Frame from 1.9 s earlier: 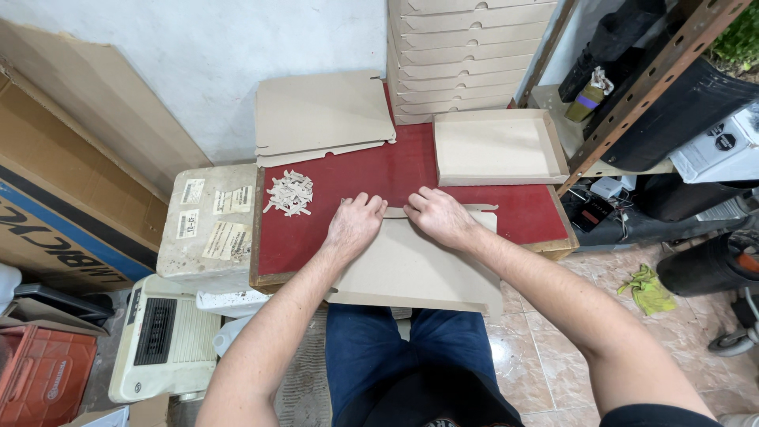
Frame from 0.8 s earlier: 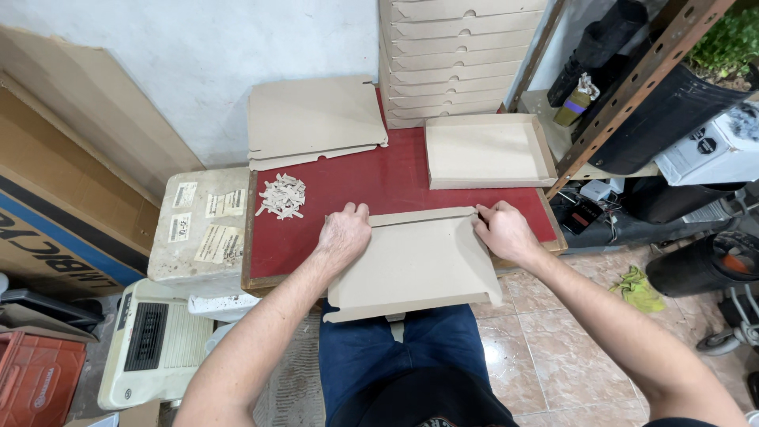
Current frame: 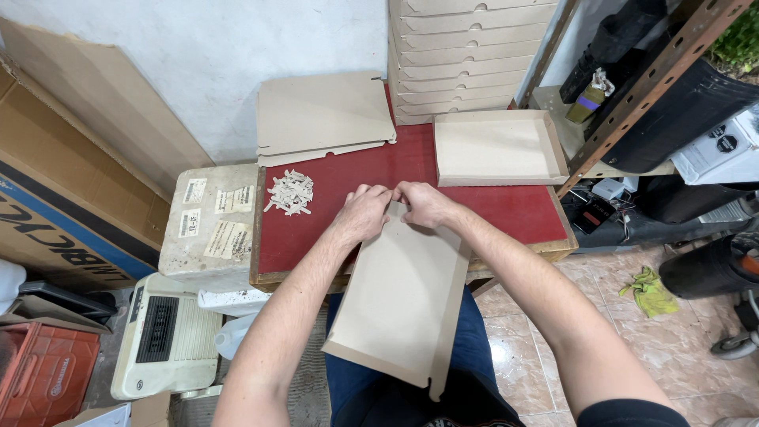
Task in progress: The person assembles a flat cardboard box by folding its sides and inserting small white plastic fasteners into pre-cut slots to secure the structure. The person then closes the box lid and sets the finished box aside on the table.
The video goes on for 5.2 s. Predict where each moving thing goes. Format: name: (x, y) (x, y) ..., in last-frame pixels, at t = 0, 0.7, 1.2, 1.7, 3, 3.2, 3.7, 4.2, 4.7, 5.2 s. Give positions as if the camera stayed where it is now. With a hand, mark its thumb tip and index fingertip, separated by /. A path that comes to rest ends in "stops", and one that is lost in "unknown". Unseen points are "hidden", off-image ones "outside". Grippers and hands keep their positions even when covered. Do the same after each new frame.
cardboard box lid with fold-up sides: (401, 291) (427, 286) (428, 285) (429, 284) (431, 285) (431, 285) (424, 288) (420, 291) (432, 261) (432, 262)
left hand: (387, 219)/(393, 196) (381, 224)/(380, 226) (379, 226)/(379, 227) (369, 218)/(368, 200) (372, 211)/(374, 200) (365, 211)/(367, 200) (361, 217)/(364, 217) (373, 227)/(367, 220) (362, 210)/(367, 198) (364, 211)/(376, 202)
right hand: (403, 222)/(396, 200) (417, 214)/(421, 213) (472, 210)/(468, 207) (389, 211)/(386, 203) (390, 211)/(385, 205) (390, 213)/(386, 206) (384, 219)/(382, 214) (371, 217)/(376, 218) (385, 211)/(381, 204) (389, 213)/(384, 205)

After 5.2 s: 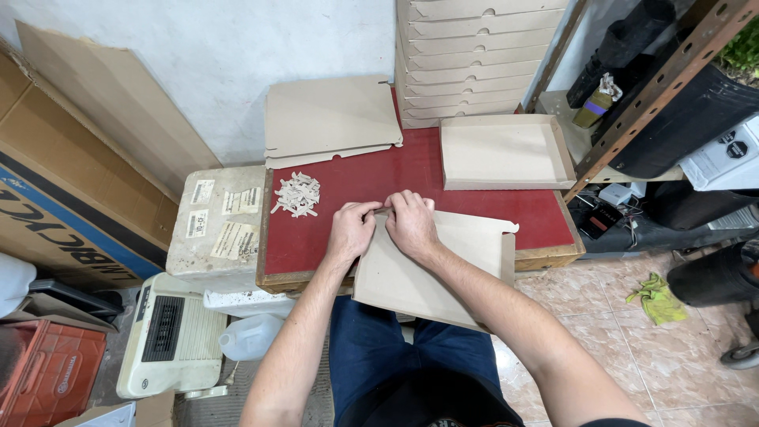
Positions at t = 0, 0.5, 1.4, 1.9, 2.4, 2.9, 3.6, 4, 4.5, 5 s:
cardboard box lid with fold-up sides: (436, 264) (434, 265) (435, 265) (436, 265) (435, 266) (411, 259) (436, 264) stops
left hand: (369, 213)/(382, 204) (370, 211)/(378, 194) (374, 210)/(379, 191) (370, 211)/(379, 199) (373, 215)/(382, 206) (342, 232)/(346, 228) (387, 252)/(381, 261) (374, 205)/(379, 194) (373, 207)/(384, 202) (373, 205)/(376, 198)
right hand: (394, 215)/(389, 207) (395, 219)/(388, 211) (393, 221)/(387, 216) (394, 218)/(389, 211) (393, 217)/(391, 213) (417, 209)/(418, 210) (388, 210)/(399, 196) (391, 205)/(388, 203) stops

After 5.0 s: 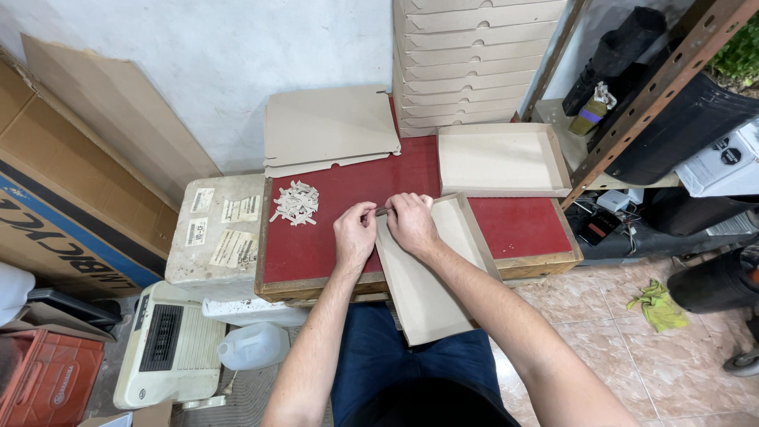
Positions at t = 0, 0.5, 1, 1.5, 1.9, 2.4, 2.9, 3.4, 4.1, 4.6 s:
cardboard box lid with fold-up sides: (436, 269) (438, 269) (439, 268) (439, 268) (439, 269) (440, 269) (440, 269) (440, 274) (417, 290) (424, 265)

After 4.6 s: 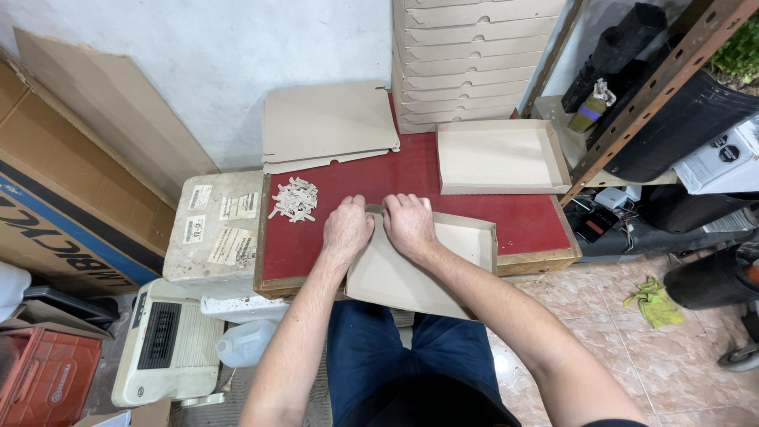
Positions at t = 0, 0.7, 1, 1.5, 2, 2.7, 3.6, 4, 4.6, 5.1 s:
cardboard box lid with fold-up sides: (422, 261) (424, 261) (424, 261) (424, 260) (425, 259) (423, 257) (394, 118) (396, 119) (407, 143) (418, 156)
open cardboard box base tray: (502, 157) (502, 157) (502, 157) (502, 157) (502, 157) (502, 157) (456, 189) (435, 201) stops
left hand: (368, 217)/(362, 210) (356, 208)/(358, 207) (360, 209)/(364, 207) (367, 212)/(373, 208) (363, 210)/(368, 206) (363, 209)/(368, 213) (309, 140)/(306, 121) (321, 137)/(317, 115) (348, 167)/(343, 144) (360, 185)/(349, 158)
right hand: (384, 211)/(386, 209) (384, 214)/(381, 211) (385, 212)/(382, 211) (389, 213)/(382, 207) (380, 214)/(381, 209) (389, 212)/(390, 207) (424, 228)/(413, 227) (493, 120)/(506, 99) (476, 101)/(466, 97) (489, 129)/(480, 114)

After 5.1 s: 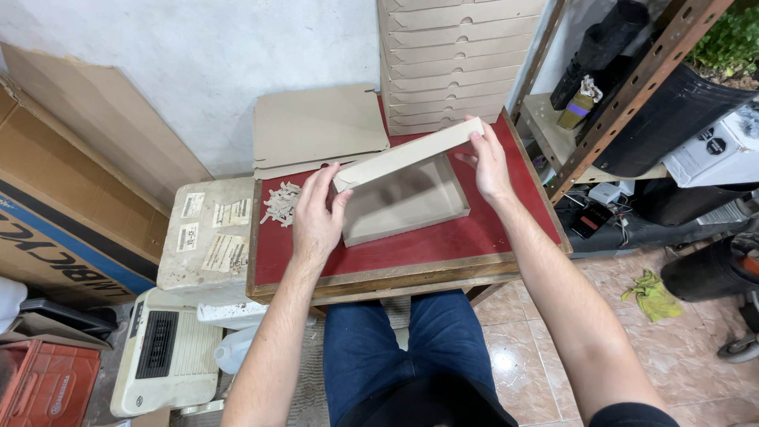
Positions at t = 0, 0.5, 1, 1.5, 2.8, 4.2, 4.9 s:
cardboard box lid with fold-up sides: (407, 160) (404, 182) (409, 187) (410, 168) (410, 181) (406, 188) (406, 188)
left hand: (349, 190)/(337, 164) (380, 223)/(347, 190) (381, 222)/(351, 190) (384, 206)/(339, 164) (385, 223)/(356, 191) (382, 219)/(352, 198) (382, 222)/(351, 200)
right hand: (476, 131)/(467, 116) (456, 195)/(465, 174) (456, 196)/(471, 176) (465, 195)/(476, 171) (462, 199)/(480, 167) (461, 193)/(468, 173) (459, 197)/(468, 169)

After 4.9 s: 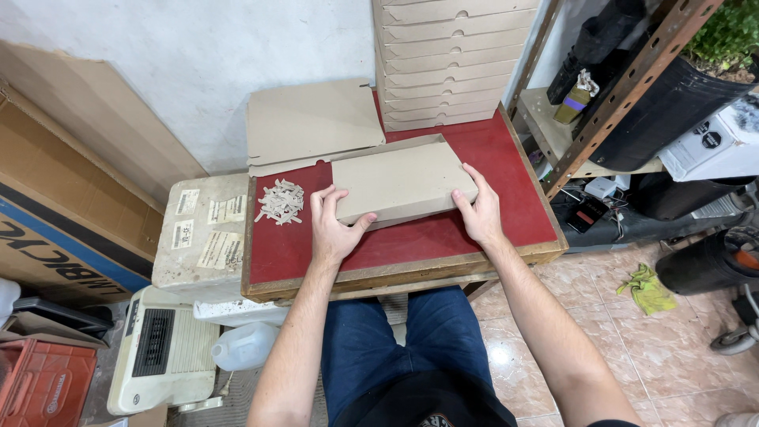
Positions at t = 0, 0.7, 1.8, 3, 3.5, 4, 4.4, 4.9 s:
cardboard box lid with fold-up sides: (401, 181) (399, 180) (413, 170) stops
left hand: (377, 216)/(345, 194) (372, 210)/(348, 195) (366, 208)/(354, 187) (360, 206)/(358, 198) (360, 208)/(357, 202) (361, 208)/(357, 204) (359, 210)/(357, 207) (351, 213)/(353, 211)
right hand: (454, 190)/(463, 162) (454, 185)/(463, 160) (480, 181)/(485, 164) (484, 181)/(494, 171) (482, 179)/(490, 172) (482, 178)/(487, 173) (480, 179)/(486, 175) (480, 186)/(486, 176)

